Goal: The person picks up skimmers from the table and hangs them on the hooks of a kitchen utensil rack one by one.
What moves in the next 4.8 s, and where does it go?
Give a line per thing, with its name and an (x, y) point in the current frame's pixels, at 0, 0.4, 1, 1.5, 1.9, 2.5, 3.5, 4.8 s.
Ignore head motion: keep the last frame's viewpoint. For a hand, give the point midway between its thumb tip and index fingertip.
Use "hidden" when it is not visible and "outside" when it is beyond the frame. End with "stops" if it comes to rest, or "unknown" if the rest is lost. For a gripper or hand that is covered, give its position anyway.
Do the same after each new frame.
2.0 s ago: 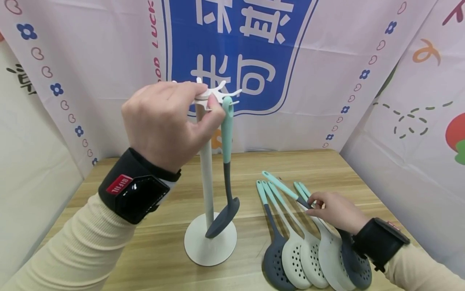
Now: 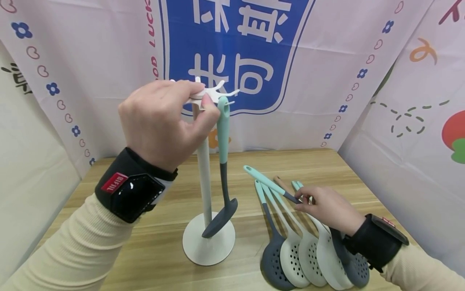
dark gray skimmer with mint handle: (308, 208) (305, 206) (296, 206) (288, 204) (285, 203) (282, 201) (274, 193) (270, 183)
dark gray skimmer with mint handle: (223, 168) (223, 168) (223, 168) (221, 169) (219, 169) (218, 169) (216, 170) (213, 171)
right hand: (287, 206) (284, 204) (276, 205) (272, 204) (270, 203) (267, 202) (264, 197) (259, 191)

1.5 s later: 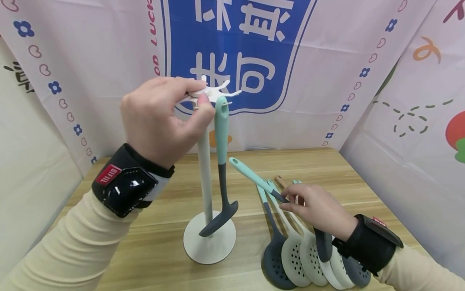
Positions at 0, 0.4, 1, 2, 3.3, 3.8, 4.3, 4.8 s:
dark gray skimmer with mint handle: (290, 204) (287, 203) (283, 201) (276, 193) (271, 182) (270, 178) (270, 169) (269, 165)
right hand: (273, 204) (271, 203) (269, 202) (265, 196) (261, 190) (260, 185) (260, 177) (259, 172)

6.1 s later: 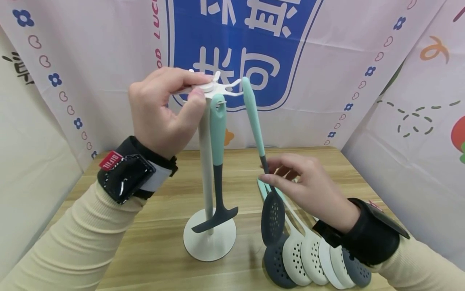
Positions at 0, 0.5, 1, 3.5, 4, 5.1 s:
dark gray skimmer with mint handle: (265, 166) (261, 170) (251, 172) (235, 170) (235, 170) (232, 171)
left hand: (197, 84) (197, 84) (196, 84) (210, 101) (207, 101) (206, 91)
right hand: (254, 174) (252, 178) (242, 182) (229, 192) (235, 193) (252, 190)

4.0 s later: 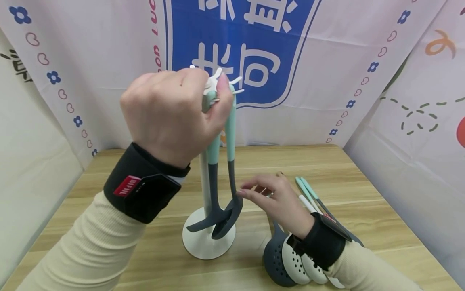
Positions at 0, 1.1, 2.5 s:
left hand: (201, 97) (201, 86) (200, 80)
right hand: (233, 191) (251, 189) (271, 191)

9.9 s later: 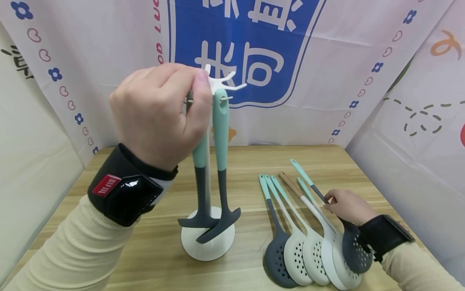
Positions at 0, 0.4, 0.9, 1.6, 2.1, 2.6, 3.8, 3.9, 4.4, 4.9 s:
dark gray skimmer with mint handle: (333, 210) (329, 206) (323, 204) (317, 200) (315, 198) (314, 191) (306, 181) (305, 181) (302, 180) (299, 180)
left hand: (193, 82) (193, 81) (194, 81) (194, 80) (193, 80) (194, 81) (194, 78) (193, 78) (194, 79) (210, 88)
right hand: (318, 202) (314, 200) (309, 199) (302, 197) (300, 194) (300, 188) (294, 182) (294, 182) (292, 182) (289, 182)

